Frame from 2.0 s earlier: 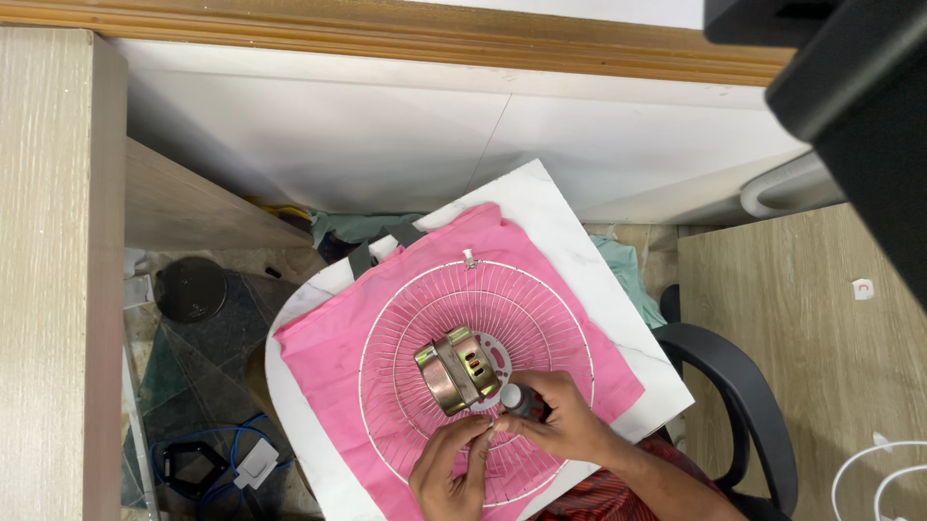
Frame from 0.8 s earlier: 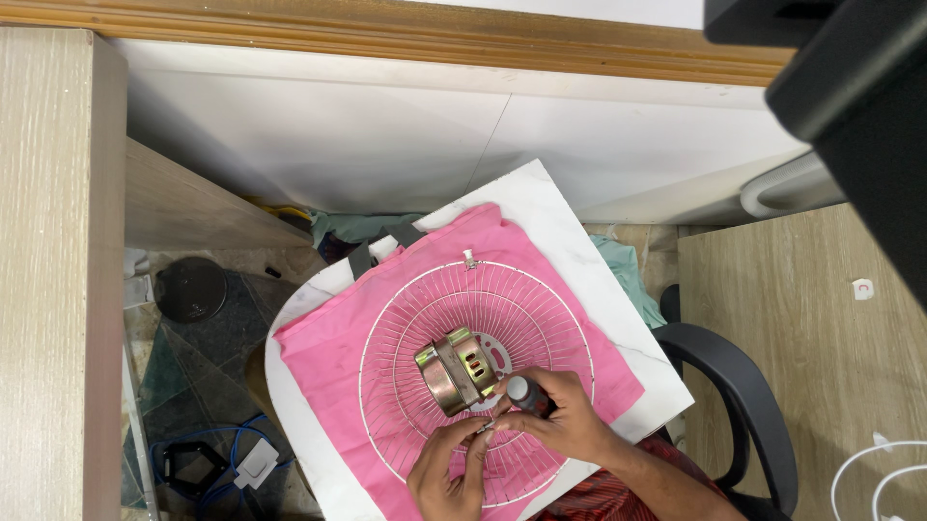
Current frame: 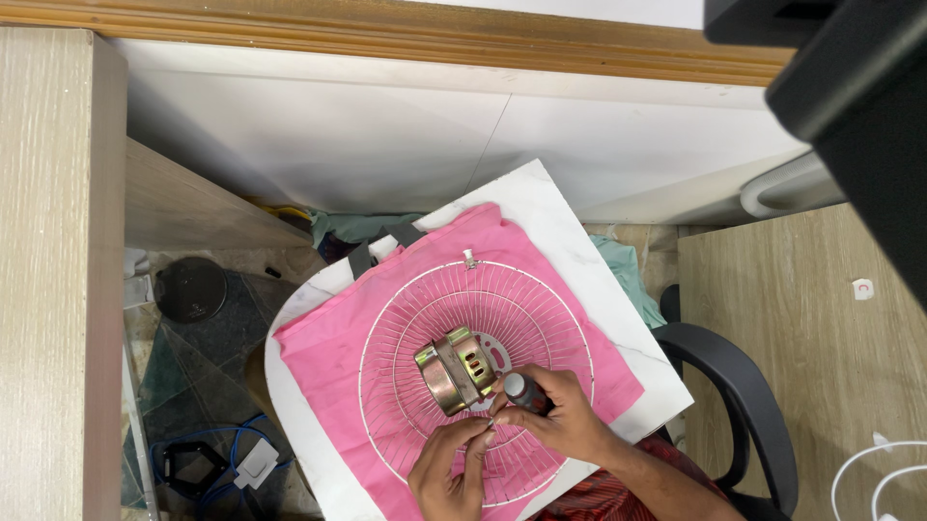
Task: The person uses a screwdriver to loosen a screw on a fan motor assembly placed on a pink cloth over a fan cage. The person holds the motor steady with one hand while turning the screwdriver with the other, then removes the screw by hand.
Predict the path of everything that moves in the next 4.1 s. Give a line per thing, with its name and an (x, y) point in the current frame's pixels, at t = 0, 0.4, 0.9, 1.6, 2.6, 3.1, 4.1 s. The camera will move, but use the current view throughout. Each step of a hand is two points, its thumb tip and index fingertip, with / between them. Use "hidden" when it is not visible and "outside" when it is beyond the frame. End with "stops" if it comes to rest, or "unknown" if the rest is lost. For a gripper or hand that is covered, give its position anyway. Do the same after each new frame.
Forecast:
red and black screwdriver: (527, 395) (530, 406) (526, 401) (546, 380) (559, 352) (566, 348) (561, 364)
left hand: (486, 432)/(480, 423) (480, 428)/(474, 420) (484, 432)/(478, 424) (486, 432)/(480, 424) (504, 422)/(498, 415) (466, 418)/(418, 393) (498, 416)/(437, 373)
right hand: (497, 418)/(496, 387) (498, 427)/(495, 392) (501, 443)/(500, 391) (529, 393)/(522, 375) (556, 344)/(538, 311) (577, 318)/(537, 314) (602, 332)/(560, 314)

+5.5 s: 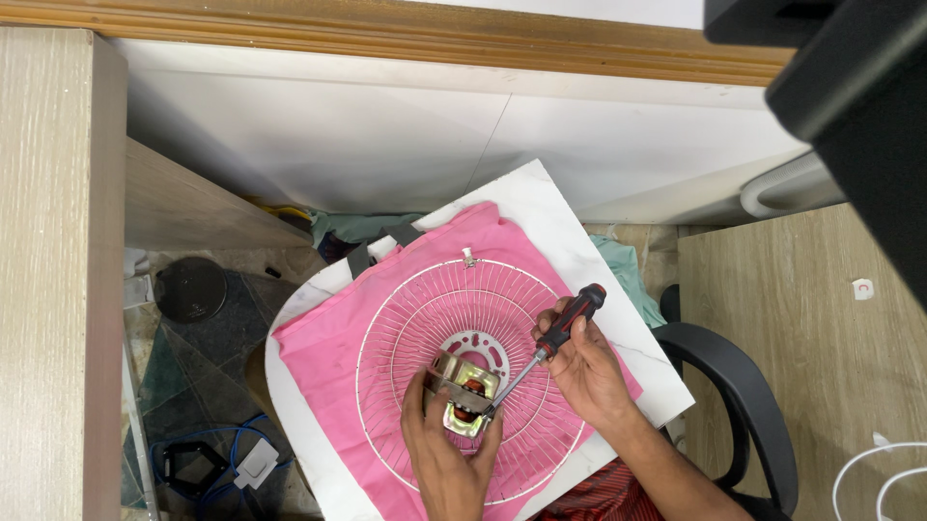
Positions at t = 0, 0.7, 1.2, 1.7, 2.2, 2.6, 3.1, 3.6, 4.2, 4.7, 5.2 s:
left hand: (497, 412)/(439, 383) (500, 420)/(449, 370) (487, 430)/(437, 370) (486, 425)/(432, 368) (483, 425)/(429, 368) (484, 424)/(428, 369) (485, 424)/(429, 369) (484, 424)/(430, 367) (485, 423)/(433, 366) (478, 405)/(428, 372) (466, 407)/(435, 375)
right hand: (584, 317)/(558, 311) (596, 312)/(566, 303) (597, 312)/(569, 294) (600, 317)/(576, 296) (603, 313)/(578, 291) (598, 313)/(572, 293) (600, 314)/(573, 292) (599, 316)/(571, 293) (598, 315)/(571, 294) (579, 333)/(570, 294) (572, 327)/(565, 307)

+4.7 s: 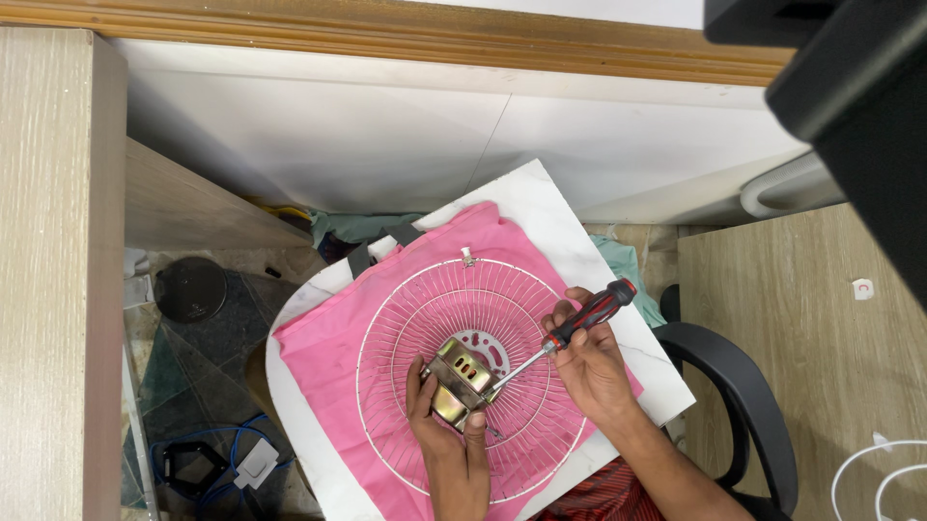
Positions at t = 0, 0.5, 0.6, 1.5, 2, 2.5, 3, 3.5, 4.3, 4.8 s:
left hand: (478, 406)/(428, 373) (466, 409)/(435, 376) (466, 407)/(427, 379) (466, 411)/(440, 369) (483, 415)/(442, 376) (459, 414)/(425, 379) (465, 410)/(438, 371) (471, 409)/(439, 372) (476, 408)/(440, 372) (483, 414)/(440, 375)
right hand: (579, 334)/(569, 294) (572, 328)/(565, 308) (573, 325)/(565, 308) (577, 321)/(561, 305) (573, 322)/(559, 305) (571, 333)/(558, 315) (577, 329)/(559, 310) (585, 339)/(562, 310) stops

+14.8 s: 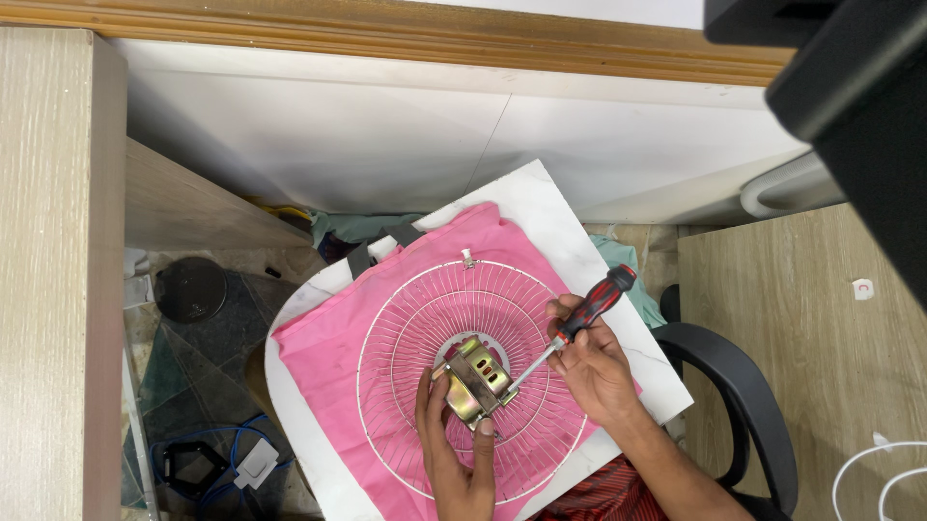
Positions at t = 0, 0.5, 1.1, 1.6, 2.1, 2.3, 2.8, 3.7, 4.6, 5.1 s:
left hand: (484, 418)/(441, 376) (479, 414)/(440, 374) (472, 412)/(440, 374) (488, 416)/(441, 375) (484, 414)/(441, 374) (483, 415)/(441, 374) (482, 418)/(447, 393) (476, 416)/(456, 407) (477, 419)/(465, 411) (477, 421)/(468, 411)

